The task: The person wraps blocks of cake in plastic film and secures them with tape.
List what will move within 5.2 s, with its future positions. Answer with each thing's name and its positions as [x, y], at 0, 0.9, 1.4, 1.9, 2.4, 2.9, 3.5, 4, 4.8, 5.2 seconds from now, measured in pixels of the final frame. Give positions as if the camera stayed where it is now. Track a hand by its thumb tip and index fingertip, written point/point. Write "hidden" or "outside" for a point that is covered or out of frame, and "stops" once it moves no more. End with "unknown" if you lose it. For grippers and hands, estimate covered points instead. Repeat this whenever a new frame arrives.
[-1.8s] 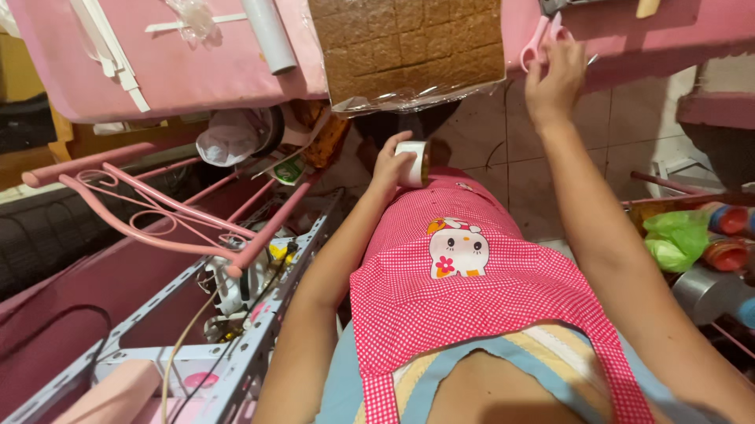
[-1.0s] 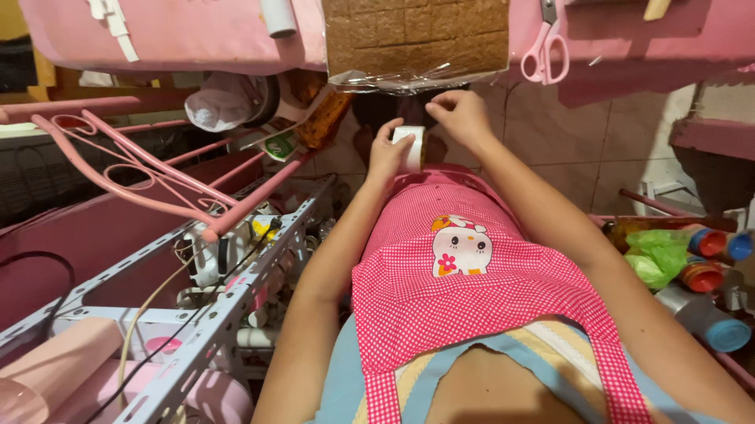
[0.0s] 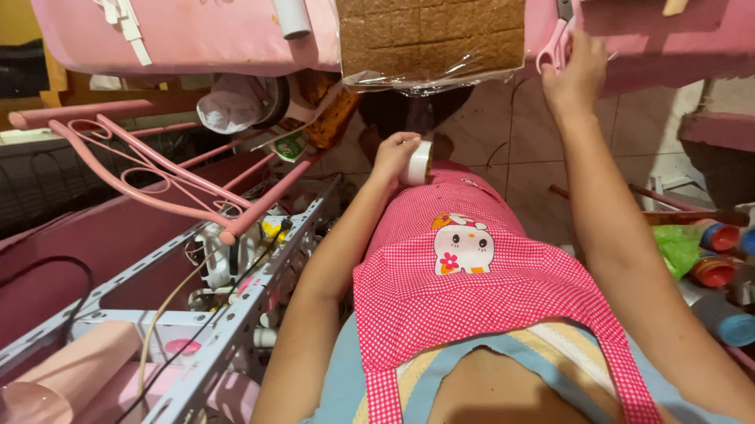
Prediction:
roll of clear tape: [418, 163] [421, 164] [421, 165] [403, 172] [397, 154] [362, 102] [237, 34] stops
pink-handled scissors: [560, 33] [486, 151] [468, 143] [469, 147] [481, 159] [567, 27] outside stops
film-wrapped brown cake block: [431, 39] [431, 39] [431, 39] [431, 39] [431, 39] [431, 39] [431, 39] [431, 39] [431, 5] [436, 2]
left hand: [419, 140]/[420, 138] [418, 140]/[420, 138] [416, 142]/[419, 138] [399, 149]/[401, 145] [388, 141]/[390, 131] [374, 104]/[341, 77] [260, 22]/outside [373, 89]/[375, 92] [378, 15]/[385, 35] [376, 16]/[389, 41]
right hand: [549, 61]/[568, 35] [498, 179]/[487, 148] [479, 168]/[467, 139] [478, 169]/[469, 147] [493, 187]/[480, 151] [562, 53]/[574, 28] [485, 58]/[481, 53] [421, 95]/[435, 83] [425, 69]/[432, 62] [432, 45]/[438, 31]

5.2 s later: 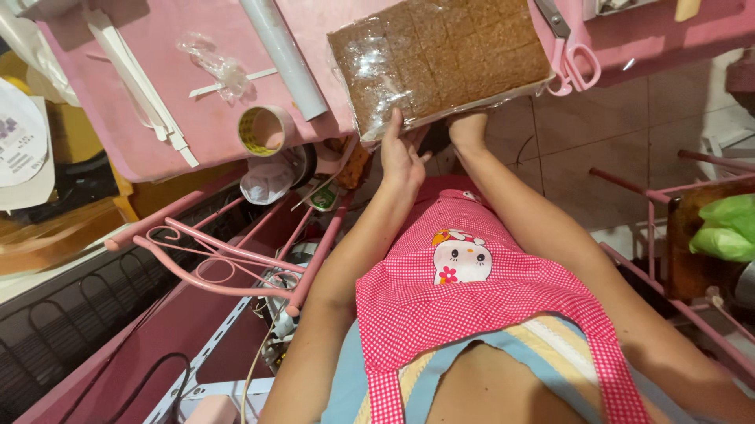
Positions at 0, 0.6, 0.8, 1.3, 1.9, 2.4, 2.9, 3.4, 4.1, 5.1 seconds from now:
film-wrapped brown cake block: [441, 61] [439, 59] [432, 63] [430, 71] [425, 68] [416, 56] [413, 54] [411, 55] [413, 55] [417, 52]
left hand: [391, 105]/[404, 113] [390, 112]/[407, 113] [385, 116]/[400, 120] [360, 156]/[352, 146] [348, 132]/[339, 118] [332, 91]/[323, 76] [332, 96]/[318, 87] [368, 142]/[345, 127] [359, 149]/[359, 134] [342, 114]/[344, 110]
right hand: [444, 100]/[448, 87] [438, 129]/[439, 109] [425, 132]/[425, 129] [531, 112]/[535, 94] [516, 108]/[512, 94] [498, 88]/[498, 66] [503, 65]/[506, 73] [499, 84]/[508, 63] [531, 65]/[520, 62] [493, 51]/[498, 50]

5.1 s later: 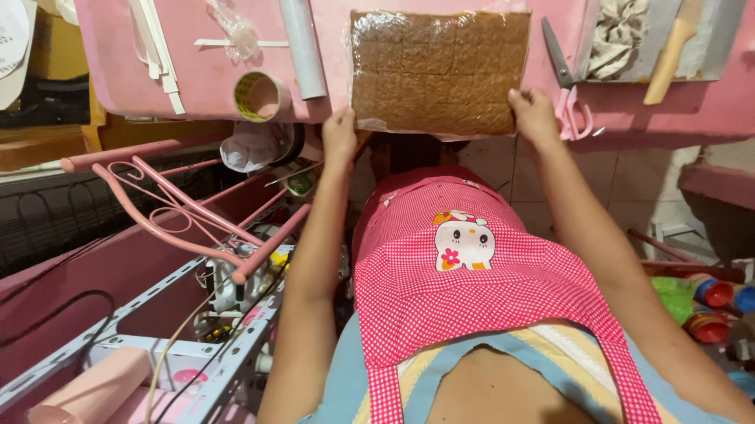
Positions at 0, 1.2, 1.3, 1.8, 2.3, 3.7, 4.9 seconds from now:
film-wrapped brown cake block: [438, 73] [425, 55] [427, 52] [421, 46] [425, 49] [438, 57] [456, 67]
left hand: [354, 108]/[356, 106] [329, 16]/[335, 20] [329, 17]/[333, 23] [329, 11]/[330, 11] [358, 17]/[363, 13] outside [536, 11]/[530, 15]
right hand: [507, 91]/[511, 93] outside outside outside outside outside [550, 4]/[549, 13]

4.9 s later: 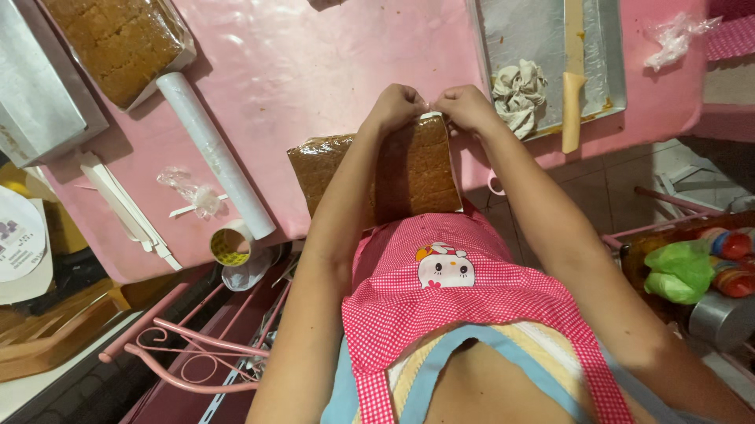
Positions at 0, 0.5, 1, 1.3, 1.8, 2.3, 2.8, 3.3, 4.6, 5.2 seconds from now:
film-wrapped brown cake block: [377, 174] [378, 174] [376, 166] [374, 164] [366, 163] [371, 158] [361, 118] [349, 121] outside outside
left hand: [427, 109]/[424, 110] [437, 108]/[431, 116] [432, 103]/[418, 115] [296, 162]/[291, 149] [306, 232]/[309, 223] [310, 214]/[312, 209] [288, 166]/[289, 157] [279, 164]/[291, 153] outside outside
right hand: [434, 105]/[436, 111] [450, 120]/[447, 123] [447, 130]/[438, 126] [447, 140]/[454, 161] [397, 128]/[407, 125] [409, 142]/[409, 131] [389, 158]/[399, 147] [371, 121]/[374, 103] outside outside

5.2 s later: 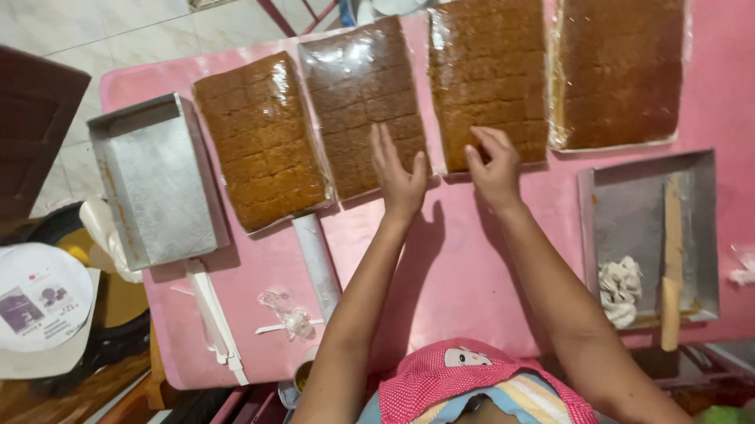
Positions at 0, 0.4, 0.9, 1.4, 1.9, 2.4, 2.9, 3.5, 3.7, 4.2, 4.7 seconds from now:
roll of clear tape: [307, 376] [307, 376] [307, 376] [307, 376] [307, 376] [307, 376] [311, 362] [434, 359] [505, 372] [514, 383] [511, 393]
film-wrapped brown cake block: [490, 80] [510, 80] [517, 79] [531, 154] [524, 263] [495, 375] outside outside stops
left hand: [422, 154]/[383, 123] [486, 138]/[447, 119] [494, 116]/[453, 117] [486, 199]/[453, 185] [476, 290]/[444, 267] [467, 380]/[439, 354] [355, 410]/[339, 408] outside outside outside/[508, 404] outside
right hand: [469, 150]/[471, 127] [548, 166]/[566, 140] [547, 141]/[556, 126] [544, 226]/[559, 201] [528, 314]/[545, 284] [523, 364]/[540, 339] [483, 394]/[493, 399] outside outside outside outside

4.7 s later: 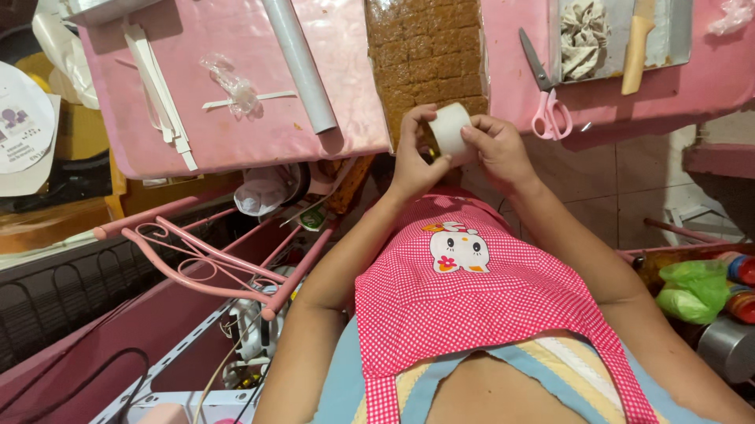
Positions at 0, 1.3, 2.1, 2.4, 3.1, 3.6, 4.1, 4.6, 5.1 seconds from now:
roll of clear tape: [449, 134] [452, 144] [459, 151] [455, 156] [455, 169] [444, 189] [457, 197] [414, 186] [411, 195]
film-wrapped brown cake block: [425, 57] [425, 57] [425, 57] [425, 57] [425, 57] [425, 57] [425, 57] [478, 85] [460, 87]
left hand: [451, 159]/[435, 117] [461, 148]/[439, 114] [450, 145]/[451, 136] [454, 156]/[444, 146] [453, 165]/[443, 156] [439, 182]/[434, 177] [452, 188]/[452, 188] [407, 166]/[386, 134] [406, 174]/[386, 137]
right hand: [459, 128]/[458, 132] [464, 140]/[465, 143] [476, 143]/[473, 139] [473, 145]/[466, 137] [474, 155]/[465, 148] [462, 177]/[453, 170] [479, 189]/[470, 181] [494, 121]/[496, 96] [488, 130]/[497, 104]

